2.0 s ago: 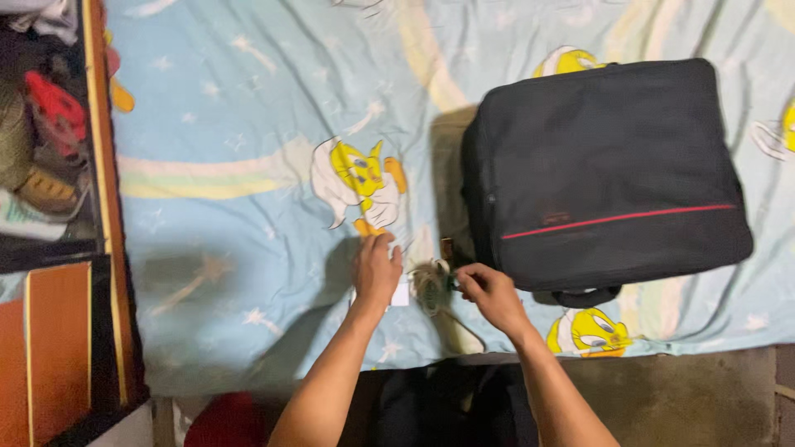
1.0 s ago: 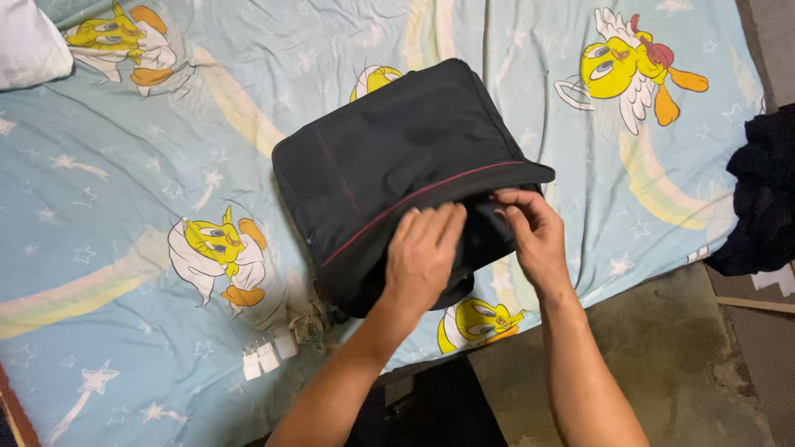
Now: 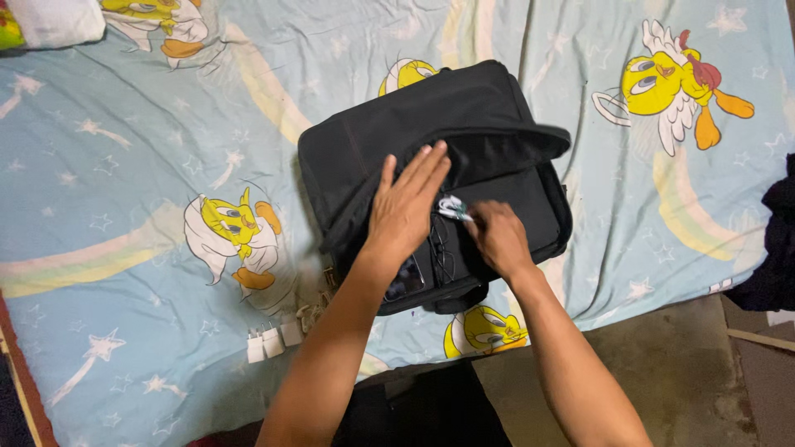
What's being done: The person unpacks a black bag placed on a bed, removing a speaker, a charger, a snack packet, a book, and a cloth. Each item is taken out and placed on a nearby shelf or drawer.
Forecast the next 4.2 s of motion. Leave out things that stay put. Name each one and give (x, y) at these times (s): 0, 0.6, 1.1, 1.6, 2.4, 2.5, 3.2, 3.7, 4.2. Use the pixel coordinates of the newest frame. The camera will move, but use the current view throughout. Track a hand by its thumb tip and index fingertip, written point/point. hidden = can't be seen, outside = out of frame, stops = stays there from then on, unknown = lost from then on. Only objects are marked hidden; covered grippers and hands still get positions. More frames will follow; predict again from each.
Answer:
black bag with red stripe: (432, 192) (425, 180) (425, 180) (425, 180) (425, 180) (425, 180) (428, 190) (436, 183) (430, 170)
coiled white cable with teal tie: (455, 209) (401, 266) (301, 277) (305, 317) (302, 327) stops
black-framed eyeglasses: (441, 252) (441, 252) (441, 252) (441, 252) (441, 252) (441, 252) (441, 252) (414, 286) (294, 294)
left hand: (419, 194)/(444, 160) (380, 263)/(392, 242) (290, 272)/(287, 260) (297, 311)/(296, 308) (376, 315)/(370, 295) (379, 315)/(392, 300) (336, 237)/(346, 214) (347, 263)/(367, 247) (250, 298)/(264, 285)
right hand: (467, 221)/(471, 213) (424, 267)/(413, 266) (314, 285)/(314, 283) (312, 319)/(315, 323) (448, 293)/(445, 296) (452, 286)/(449, 292) (428, 277)/(450, 255) (414, 328)/(414, 302) (283, 337)/(290, 308)

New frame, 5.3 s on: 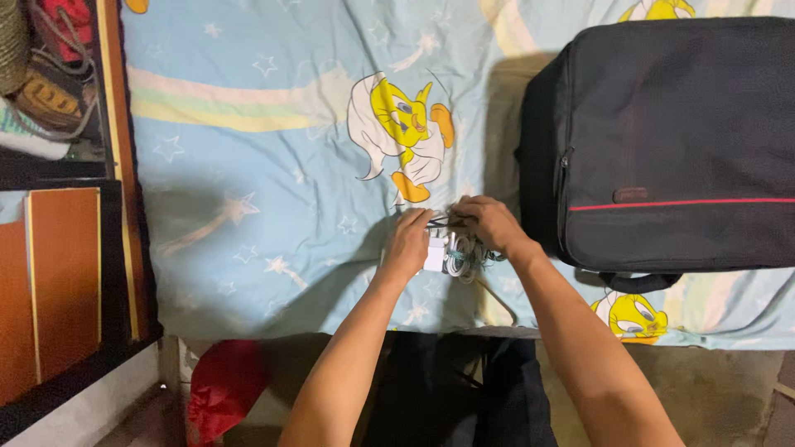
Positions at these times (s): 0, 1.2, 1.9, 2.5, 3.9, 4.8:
black bag with red stripe: (677, 147) (677, 147) (657, 176) (672, 163) (653, 161) (653, 161)
black smartphone: hidden hidden (596, 238) (596, 276) (376, 220) (362, 220)
left hand: (425, 231)/(429, 211) (634, 293)/(661, 263) (690, 182)/(671, 181) (664, 253)/(649, 234) (343, 211)/(339, 200) (437, 189)/(439, 179)
right hand: (466, 225)/(455, 208) (665, 293)/(657, 288) (593, 263)/(645, 246) (593, 315)/(642, 288) (395, 245)/(395, 195) (494, 217)/(494, 204)

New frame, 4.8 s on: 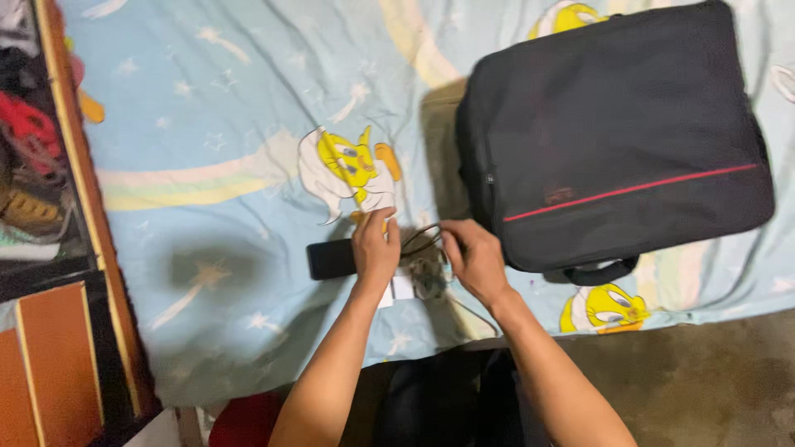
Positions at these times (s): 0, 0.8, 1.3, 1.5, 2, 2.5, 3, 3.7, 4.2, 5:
black bag with red stripe: (614, 139) (614, 139) (596, 157) (597, 159) (594, 152) (573, 159) (583, 157) (604, 168) (627, 190) (662, 173)
left hand: (392, 218)/(392, 208) (480, 200)/(482, 181) (501, 215)/(487, 183) (528, 226)/(519, 194) (615, 272)/(615, 237) (632, 278)/(642, 234) (646, 271)/(653, 246) (611, 281)/(621, 265) (673, 205)/(670, 205) (710, 217)/(714, 217)
right hand: (447, 234)/(444, 223) (513, 228)/(507, 220) (524, 289)/(525, 288) (531, 300)/(534, 294) (637, 296)/(643, 293) (752, 272)/(755, 273) (625, 288)/(625, 281) (494, 260)/(498, 256) (472, 232)/(475, 210) (629, 146)/(647, 126)

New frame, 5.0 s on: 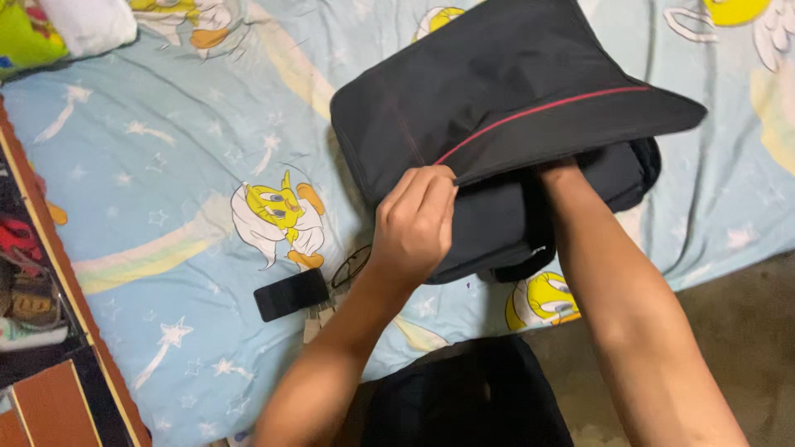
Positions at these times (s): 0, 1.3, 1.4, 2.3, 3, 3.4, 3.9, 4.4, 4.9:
black bag with red stripe: (494, 143) (483, 147) (475, 143) (466, 132) (466, 132) (466, 132) (466, 137) (480, 139) (478, 141)
left hand: (452, 189)/(448, 188) (440, 195)/(426, 194) (450, 217)/(438, 213) (330, 265)/(332, 257) (330, 231)/(329, 216) (343, 215)/(346, 194) (349, 215)/(351, 201) (485, 241)/(488, 203) (523, 245)/(533, 197)
right hand: (499, 119)/(513, 94) (475, 243)/(456, 216) (479, 249)/(462, 224) (334, 293)/(322, 277) (342, 251)/(339, 241) (350, 206)/(357, 199) (383, 275)/(384, 273) (507, 259)/(511, 251) (665, 156)/(672, 157)

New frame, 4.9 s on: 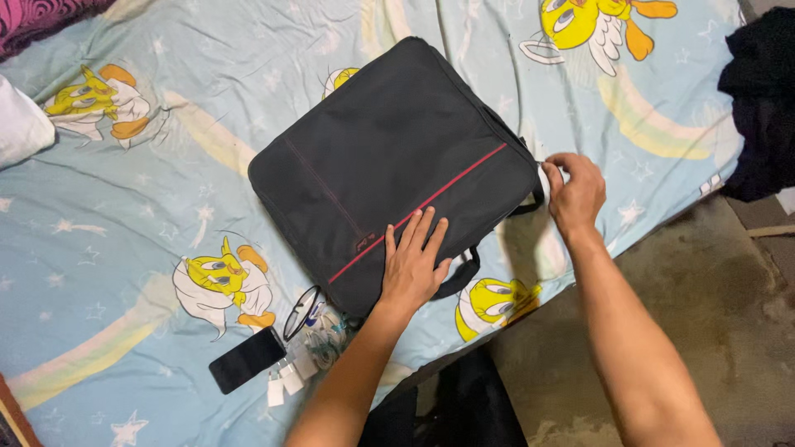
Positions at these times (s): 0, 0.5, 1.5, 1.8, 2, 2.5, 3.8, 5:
black bag with red stripe: (394, 179) (404, 176) (401, 175) (406, 171) (405, 170) (403, 174) (383, 183) (349, 176)
left hand: (448, 264)/(445, 221) (498, 226)/(491, 182) (514, 144)/(508, 109) (513, 146)/(508, 111) (515, 154)/(512, 117) (510, 227)/(524, 179) (347, 314)/(352, 317) (247, 197)/(247, 196)
right hand: (546, 164)/(552, 163) (508, 99)/(507, 90) (469, 92)/(468, 95) (499, 110)/(498, 107) (518, 132)/(517, 131) (545, 199)/(548, 197) (345, 327)/(349, 318) (341, 297)/(333, 276)

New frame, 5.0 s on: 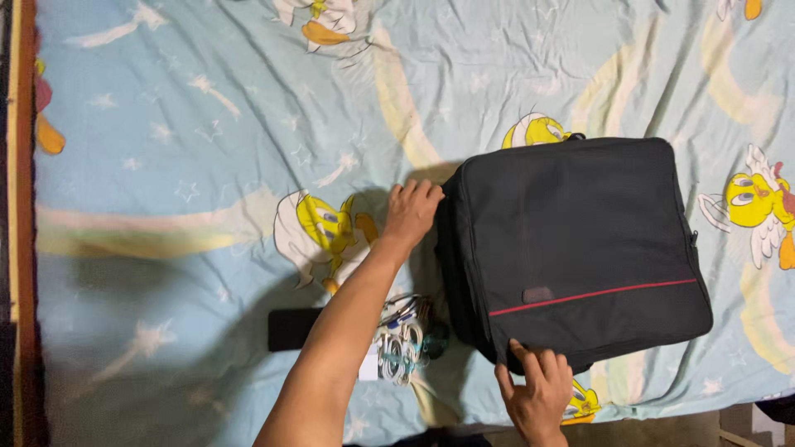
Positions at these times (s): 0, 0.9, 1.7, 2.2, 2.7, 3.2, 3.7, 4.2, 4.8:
black bag with red stripe: (575, 255) (627, 264) (550, 230) (558, 236) (590, 239) (607, 261) stops
round black speaker: hidden hidden (497, 234) (497, 234) (497, 234) (498, 235) (521, 228) (550, 239) (461, 368)
left hand: (439, 198)/(437, 196) (464, 235)/(511, 202) (472, 201)/(454, 169) (469, 262)/(458, 232) (471, 280)/(457, 252) (492, 229)/(469, 210) (477, 218)/(469, 208) (477, 230)/(472, 210) (370, 436)/(377, 311)
right hand: (502, 364)/(512, 342) (584, 314)/(607, 306) (663, 274)/(681, 264) (658, 280)/(655, 285) (649, 292)/(662, 278) (508, 246)/(509, 255) (548, 239)/(555, 219) (616, 237)/(602, 204) (571, 309)/(515, 228)

